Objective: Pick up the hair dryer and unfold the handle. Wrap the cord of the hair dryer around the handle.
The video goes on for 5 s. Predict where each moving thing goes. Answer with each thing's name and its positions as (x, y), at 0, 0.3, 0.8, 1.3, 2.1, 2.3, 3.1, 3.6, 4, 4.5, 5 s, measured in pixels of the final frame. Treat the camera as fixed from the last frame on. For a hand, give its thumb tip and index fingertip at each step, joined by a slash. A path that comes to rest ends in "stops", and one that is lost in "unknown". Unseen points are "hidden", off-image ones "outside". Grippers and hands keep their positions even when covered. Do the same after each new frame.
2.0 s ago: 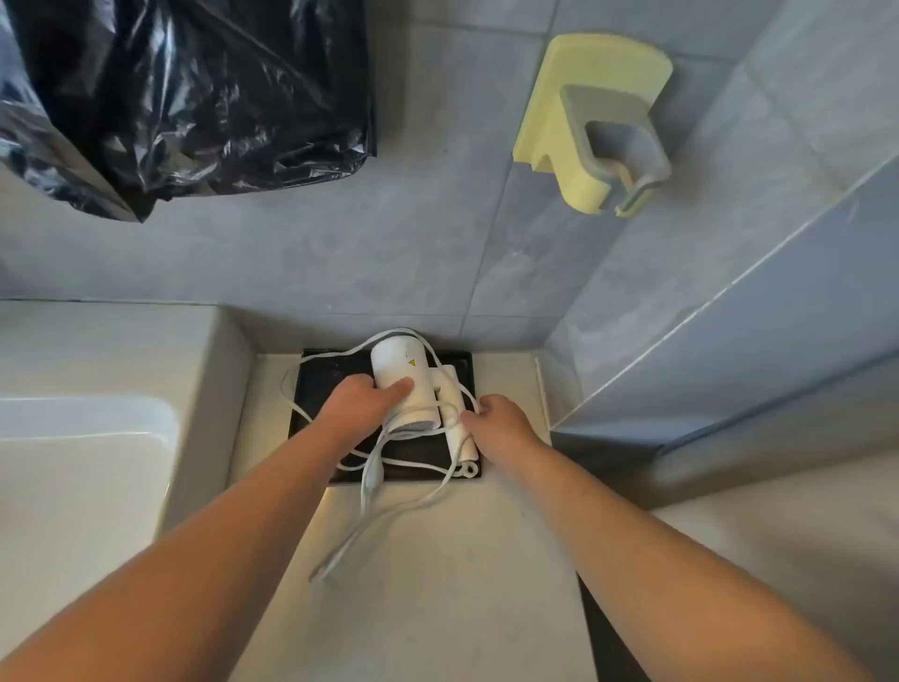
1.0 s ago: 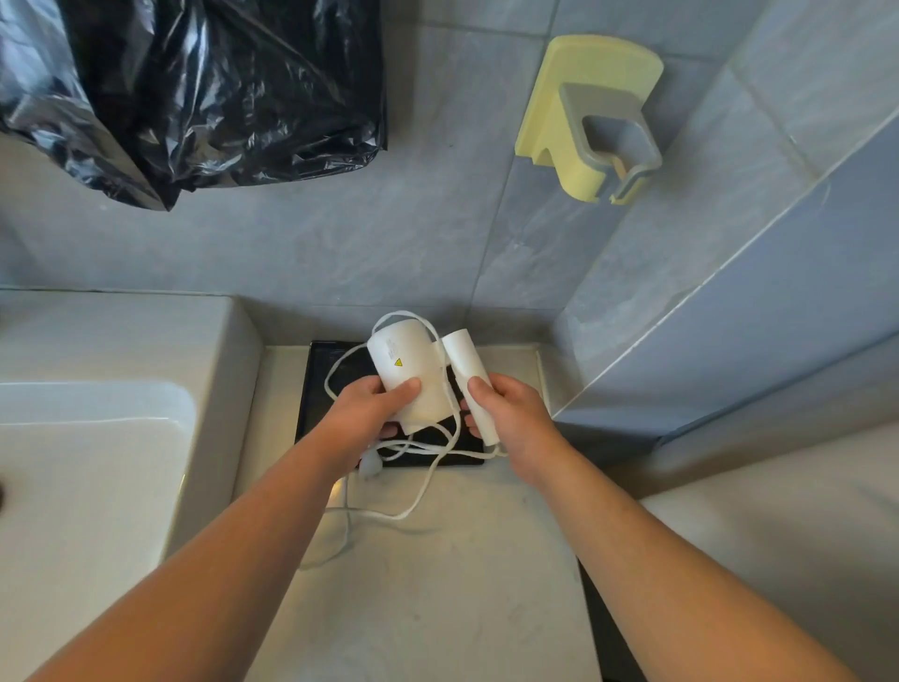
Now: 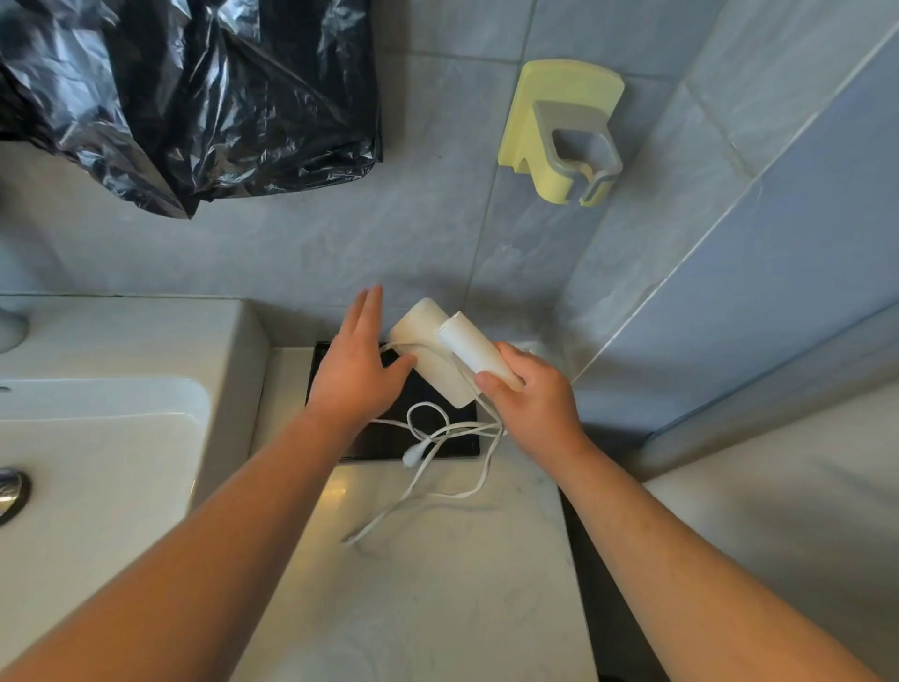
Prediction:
white folding hair dryer with cord: (442, 349) (456, 334) (396, 324) (371, 344) (335, 383) (331, 384) (351, 566) outside (75, 666) hidden hidden
left hand: (412, 352)/(378, 288) (410, 391)/(399, 352) (376, 281)/(384, 279) (369, 295)/(358, 298) (348, 336)/(322, 316) (338, 339)/(316, 313) (366, 471)/(287, 341) (213, 601)/(200, 563) unknown
right hand: (483, 369)/(484, 349) (503, 357)/(502, 336) (464, 337)/(460, 344) (438, 325)/(441, 361) (466, 416)/(416, 377) (467, 409)/(410, 362) (454, 307)/(445, 285) (457, 448)/(453, 518) (407, 365)/(422, 470) unknown

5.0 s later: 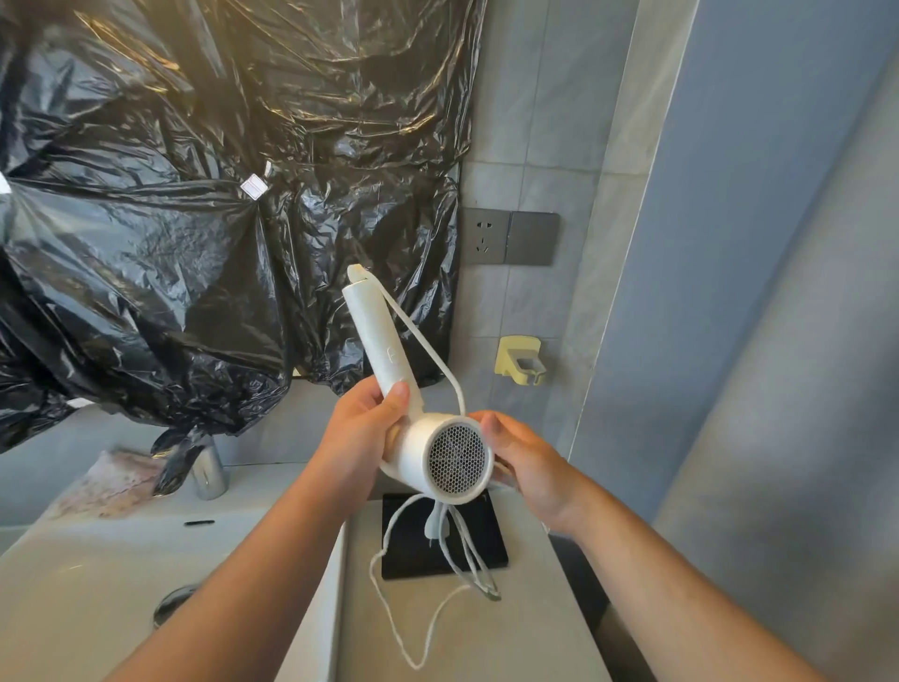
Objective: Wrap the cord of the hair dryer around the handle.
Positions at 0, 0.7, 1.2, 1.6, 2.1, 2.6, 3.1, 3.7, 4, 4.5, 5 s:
white folding hair dryer with cord: (427, 443) (447, 426) (449, 419) (423, 433) (433, 418) (432, 426) (433, 429) (506, 453) (518, 496) (517, 497) (494, 445)
left hand: (405, 382)/(416, 395) (426, 381)/(435, 378) (396, 375)/(407, 374) (384, 373)/(375, 373) (385, 359)/(376, 363) (392, 366)/(382, 374) (352, 360)/(361, 378) (443, 464)/(444, 471) (477, 469)/(454, 434) (480, 496)/(427, 512) (460, 450)/(441, 509)
right hand: (478, 414)/(448, 431) (486, 387)/(434, 424) (470, 391)/(461, 397) (445, 421)/(478, 386) (444, 405)/(462, 400) (455, 418)/(451, 421) (455, 423)/(476, 418) (531, 439)/(519, 470) (539, 481)/(534, 509) (533, 486)/(516, 480) (532, 436)/(542, 440)

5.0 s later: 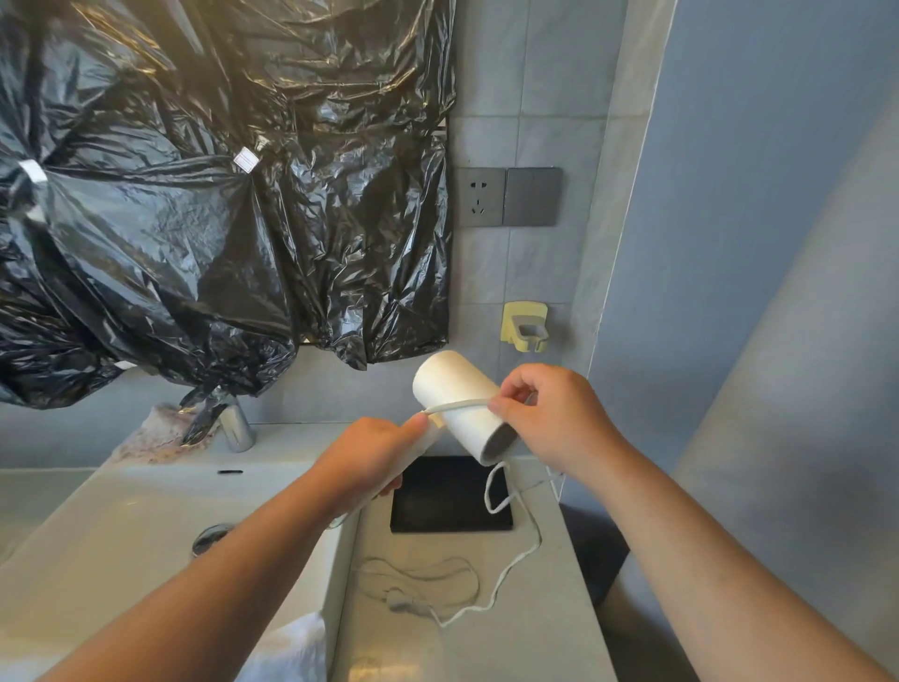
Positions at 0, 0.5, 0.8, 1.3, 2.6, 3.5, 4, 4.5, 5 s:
white folding hair dryer with cord: (455, 408) (429, 391) (429, 381) (429, 361) (443, 370) (433, 385) (434, 377) (441, 366) (439, 360)
left hand: (424, 411)/(404, 467) (409, 406)/(416, 466) (403, 401)/(425, 472) (410, 384)/(445, 456) (416, 415)/(414, 445) (424, 456)/(407, 462) (418, 445)/(426, 454) (424, 448)/(451, 447) (416, 440)/(458, 436)
right hand: (491, 399)/(500, 403) (461, 407)/(480, 413) (467, 403)/(469, 428) (439, 382)/(444, 420) (453, 397)/(452, 382) (465, 392)/(482, 355) (451, 400)/(457, 398) (448, 384)/(439, 395) (448, 370)/(436, 384)

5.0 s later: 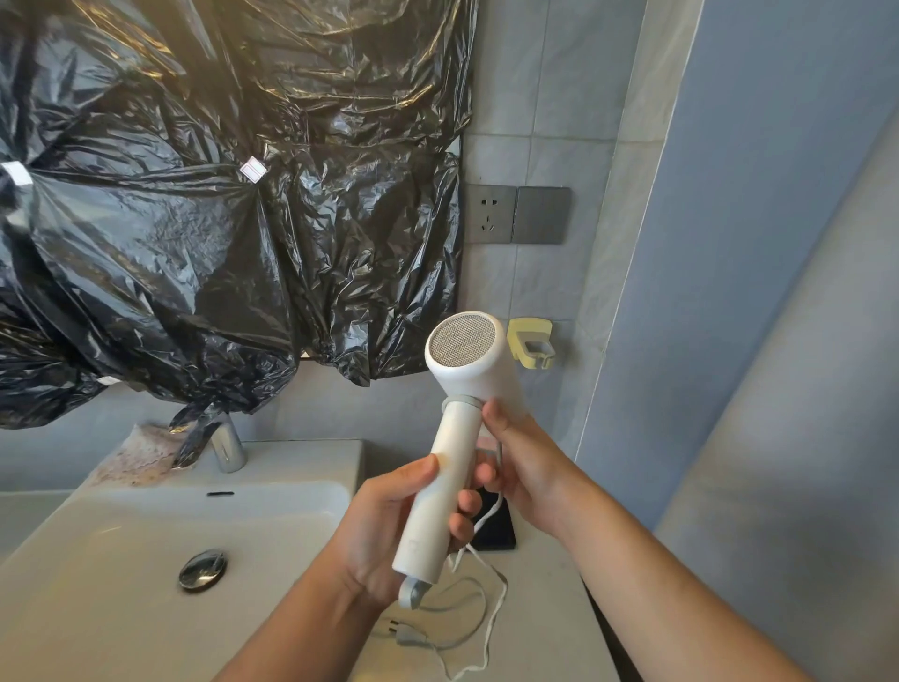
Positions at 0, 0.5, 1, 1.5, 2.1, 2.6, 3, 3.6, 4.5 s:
white folding hair dryer with cord: (469, 382) (472, 383) (477, 383) (468, 392) (440, 385) (452, 382) (460, 384) (473, 387) (526, 417)
right hand: (479, 393)/(457, 405) (483, 420)/(461, 426) (483, 413)/(457, 417) (465, 429)/(466, 418) (465, 428)/(460, 422) (467, 418)/(471, 417) (478, 414)/(477, 408) (491, 413)/(491, 450) (560, 435)/(525, 422)

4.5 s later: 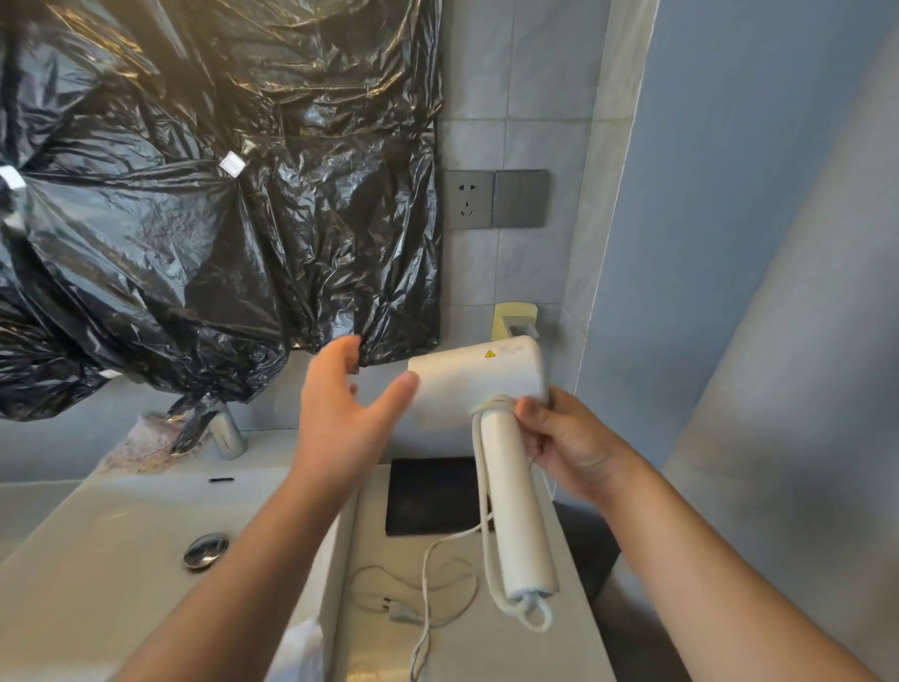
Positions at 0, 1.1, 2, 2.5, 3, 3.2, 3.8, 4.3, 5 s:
white folding hair dryer with cord: (486, 394) (481, 451) (370, 632) outside outside outside outside outside outside
left hand: (414, 377)/(373, 340) (506, 462)/(473, 442) (396, 638)/(353, 596) outside outside outside outside outside outside
right hand: (513, 409)/(489, 400) (511, 472)/(520, 469) outside/(410, 661) outside outside outside outside outside outside

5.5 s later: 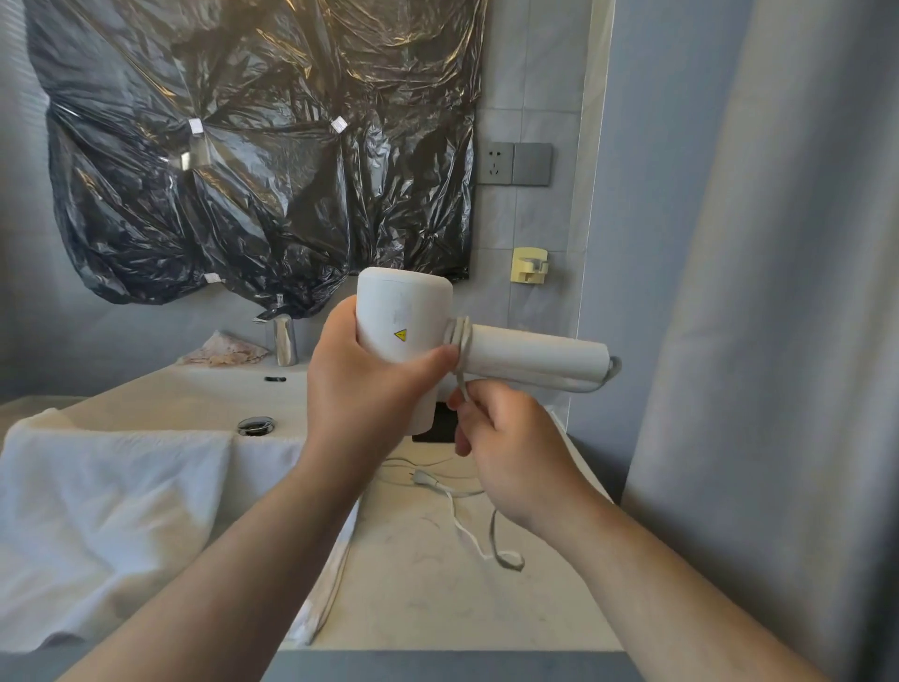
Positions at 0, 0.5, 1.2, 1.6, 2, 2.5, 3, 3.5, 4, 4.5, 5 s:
white folding hair dryer with cord: (421, 340) (433, 333) (458, 347) (460, 353) (452, 369) (454, 367) (441, 363) (429, 365) (435, 379) (447, 394) (462, 402)
left hand: (452, 347)/(401, 323) (467, 355)/(410, 308) (494, 430)/(418, 262) (500, 403)/(440, 301) (468, 412)/(441, 322) (478, 397)/(449, 338) (468, 389)/(436, 352) (461, 379)/(425, 364) (469, 396)/(419, 362) (486, 433)/(426, 352) (489, 444)/(443, 354)
right hand: (458, 400)/(455, 430) (474, 398)/(499, 428) (494, 368)/(517, 369) (496, 376)/(518, 383) (502, 391)/(497, 404) (535, 399)/(484, 471) (603, 388)/(474, 429) (472, 433)/(459, 464) (498, 441)/(498, 443) (498, 450)/(505, 468) (500, 441)/(509, 458)

